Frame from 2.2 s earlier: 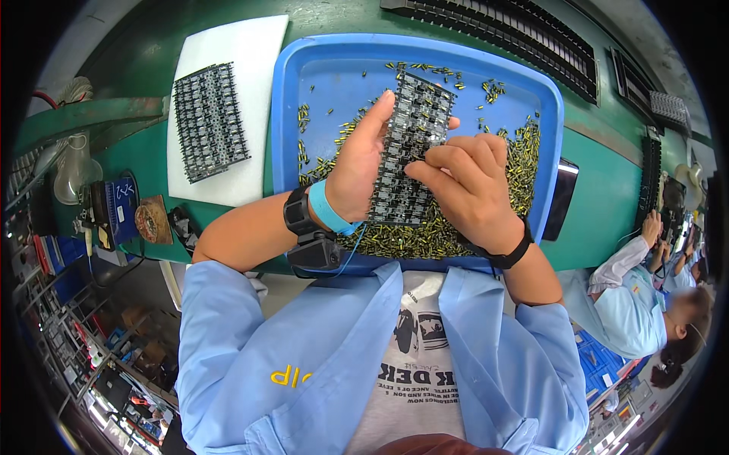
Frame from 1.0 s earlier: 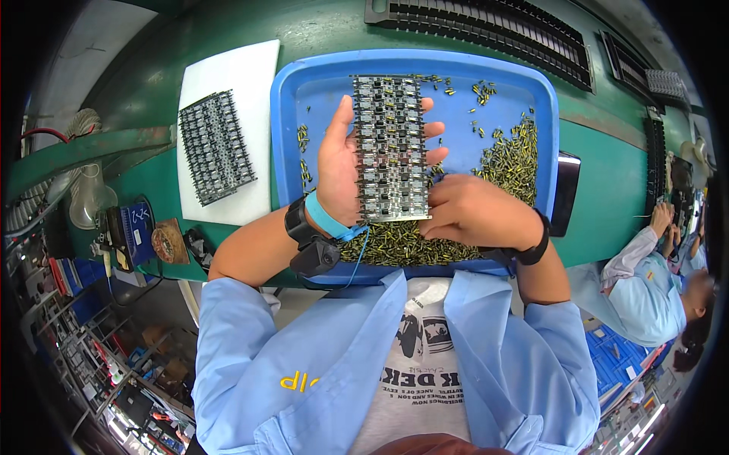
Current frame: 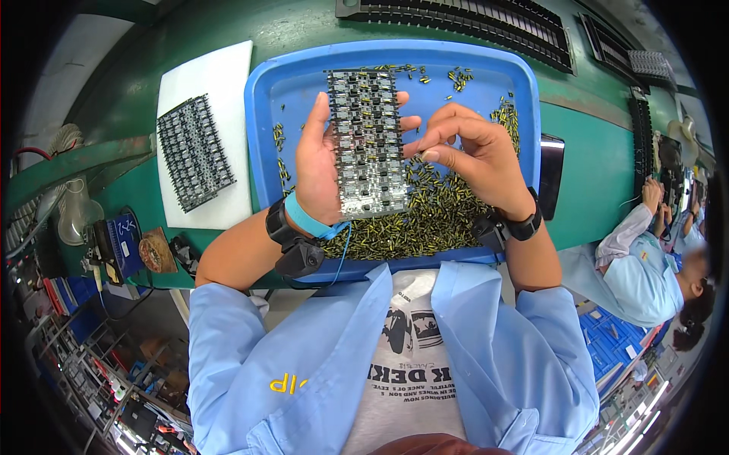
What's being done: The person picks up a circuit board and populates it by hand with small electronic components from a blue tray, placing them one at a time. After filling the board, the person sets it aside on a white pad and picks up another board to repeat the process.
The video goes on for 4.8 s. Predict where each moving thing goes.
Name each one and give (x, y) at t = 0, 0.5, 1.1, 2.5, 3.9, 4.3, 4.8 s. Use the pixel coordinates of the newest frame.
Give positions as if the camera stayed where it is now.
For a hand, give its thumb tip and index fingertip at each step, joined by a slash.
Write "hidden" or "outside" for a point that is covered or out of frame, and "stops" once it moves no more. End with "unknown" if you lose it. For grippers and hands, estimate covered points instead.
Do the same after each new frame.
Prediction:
small black and yellow capacitor: (418, 156) (378, 173) (377, 174) hidden hidden hidden hidden
small black and yellow capacitor: hidden hidden hidden hidden (406, 157) (381, 181) (379, 180)
right hand: (427, 156)/(422, 148) (399, 177)/(392, 168) (394, 177)/(383, 169) (425, 149)/(428, 142) (413, 160)/(409, 149) (394, 184)/(386, 172) (395, 183)/(386, 175)

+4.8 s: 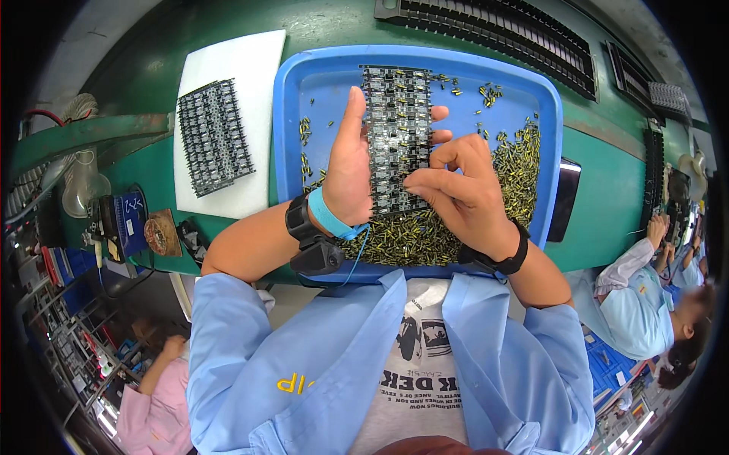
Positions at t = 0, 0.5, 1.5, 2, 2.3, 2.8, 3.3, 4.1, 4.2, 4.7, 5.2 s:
black circuit board panel: (399, 140) (396, 140) (391, 134) (388, 133) (387, 134) (387, 135) (391, 134) (398, 139) (398, 137) (361, 129) (361, 119)
small black and yellow capacitor: hidden hidden hidden (446, 144) (449, 143) (450, 142) (400, 187) (398, 196) hidden hidden hidden
left hand: (348, 87)/(425, 95) (346, 88)/(423, 93) (338, 89)/(416, 85) (336, 89)/(414, 85) (336, 89)/(414, 87) (336, 90)/(414, 87) (338, 86)/(416, 89) (343, 89)/(418, 93) (343, 88)/(418, 91) (334, 90)/(392, 88) (314, 82)/(378, 62)
right hand: (419, 191)/(412, 182) (422, 197)/(406, 186) (444, 179)/(444, 170) (455, 160)/(455, 153) (458, 151)/(452, 136) (460, 150)/(456, 140) (417, 192)/(410, 184) (422, 210)/(403, 194) (418, 212)/(404, 195) (387, 208)/(394, 197) (391, 175)/(396, 176)

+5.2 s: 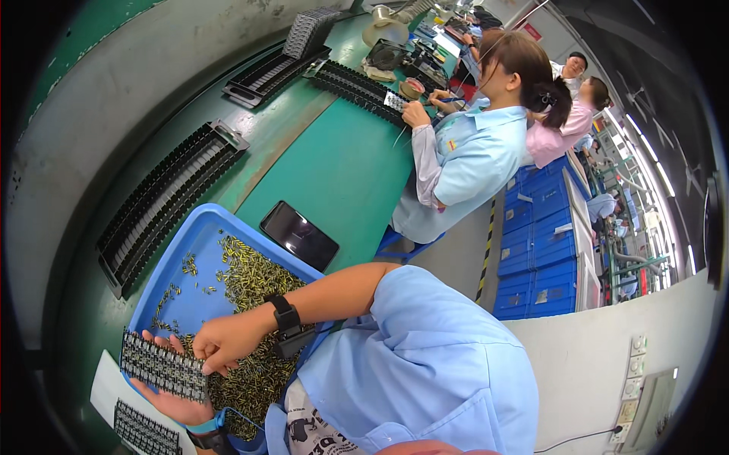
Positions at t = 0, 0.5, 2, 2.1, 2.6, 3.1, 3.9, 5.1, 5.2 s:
black circuit board panel: (165, 366) (181, 345) (199, 376) (207, 366) (210, 365) (213, 367) (220, 368) stops
small black and yellow capacitor: hidden hidden hidden hidden (192, 298) (191, 302) (190, 325) stops
left hand: (134, 374)/(138, 333) (129, 389)/(132, 331) (161, 368)/(177, 333) (165, 366)/(181, 328) (171, 361)/(181, 314) (172, 361)/(185, 312) (186, 360)/(210, 324) stops
right hand: (208, 371)/(215, 365) (188, 296)/(203, 304) (205, 324)/(201, 319) (197, 313)/(188, 311) (197, 300)/(193, 299) (196, 300)/(191, 300) (198, 320)/(188, 319) stops

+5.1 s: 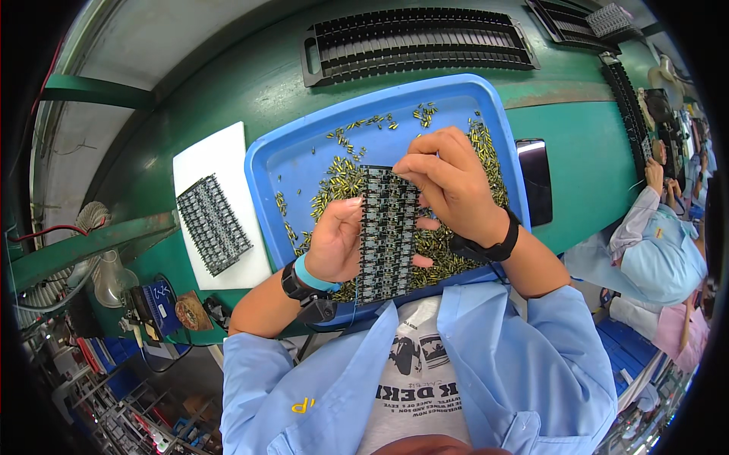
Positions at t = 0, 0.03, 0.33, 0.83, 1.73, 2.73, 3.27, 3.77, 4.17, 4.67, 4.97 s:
black circuit board panel: (387, 233) (388, 233) (379, 240) (349, 231) (354, 209) (365, 211) (384, 224) stops
small black and yellow capacitor: hidden hidden hidden hidden hidden (408, 162) (392, 170) (392, 174) (392, 176) stops
left hand: (357, 195)/(416, 187) (357, 195)/(417, 187) (340, 198)/(393, 196) (317, 181)/(366, 172) (323, 178)/(352, 136) (322, 173)/(369, 137) (353, 186)/(412, 178) (351, 185)/(411, 179) unknown
right hand: (408, 175)/(404, 167) (409, 175)/(404, 167) (406, 213)/(391, 178) (384, 189)/(381, 176) (403, 230)/(402, 219) (419, 164)/(408, 159) (404, 173)/(394, 164) (408, 174)/(397, 168) (413, 177)/(398, 171) (423, 192)/(399, 177) (414, 195)/(397, 179)

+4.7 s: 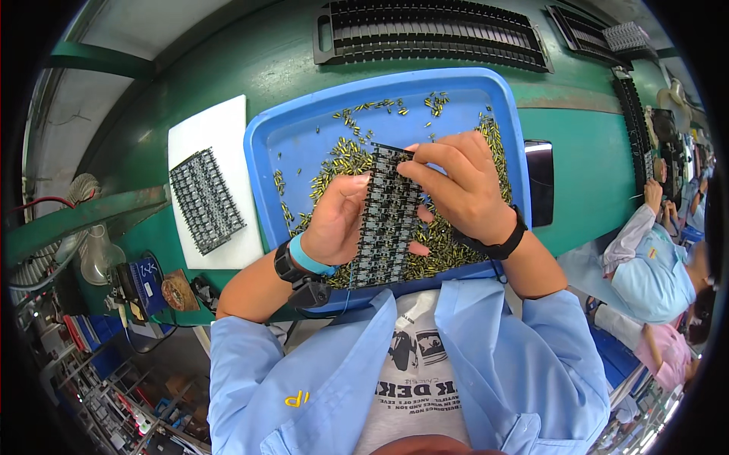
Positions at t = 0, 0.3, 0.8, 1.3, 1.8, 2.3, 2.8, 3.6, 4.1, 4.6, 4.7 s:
black circuit board panel: (387, 215) (386, 214) (380, 212) (372, 206) (352, 199) (351, 198) (352, 200) (376, 207) (379, 208) stops
small black and yellow capacitor: hidden hidden hidden hidden hidden hidden hidden (412, 151) (414, 149) (396, 174) (392, 175)
left hand: (360, 171)/(420, 172) (360, 171)/(419, 172) (348, 167)/(407, 145) (336, 156)/(392, 129) (328, 155)/(369, 124) (327, 156)/(362, 124) (313, 158)/(363, 128) (336, 158)/(394, 132) unknown
right hand: (428, 183)/(408, 165) (419, 185)/(405, 167) (419, 188)/(395, 167) (433, 177)/(427, 159) (393, 236)/(393, 228) (389, 220)/(383, 210) (386, 218)/(383, 209) (421, 155)/(414, 145) (422, 154)/(415, 146) (406, 178)/(406, 168) (402, 181)/(403, 172)

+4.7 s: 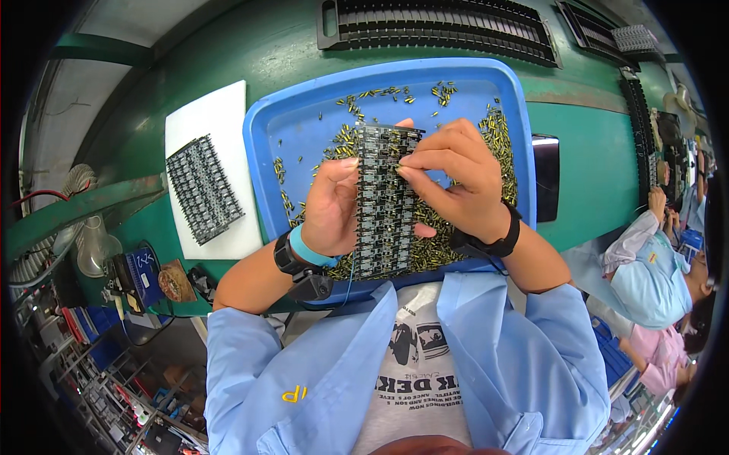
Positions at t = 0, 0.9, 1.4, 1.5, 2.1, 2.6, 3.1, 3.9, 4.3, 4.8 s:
black circuit board panel: (386, 201) (393, 203) (388, 205) (385, 206) (344, 183) (344, 181) (348, 185) (372, 187) (381, 189) (390, 195)
small black and yellow capacitor: hidden hidden hidden hidden hidden hidden hidden (424, 138) (417, 145) (393, 178)
left hand: (353, 155)/(406, 129) (364, 161)/(415, 135) (356, 161)/(414, 138) (350, 160)/(410, 135) (313, 144)/(356, 105) (315, 143)/(352, 103) (303, 144)/(352, 111) (327, 140)/(383, 110) (339, 146)/(393, 116) (350, 152)/(405, 123)
right hand: (407, 172)/(409, 163) (411, 180)/(412, 169) (410, 187)/(403, 165) (405, 190)/(397, 168) (399, 178)/(403, 165) (392, 232)/(394, 221) (412, 162)/(408, 155) (431, 135)/(423, 134) (422, 144)/(421, 145) (405, 180)/(407, 171)

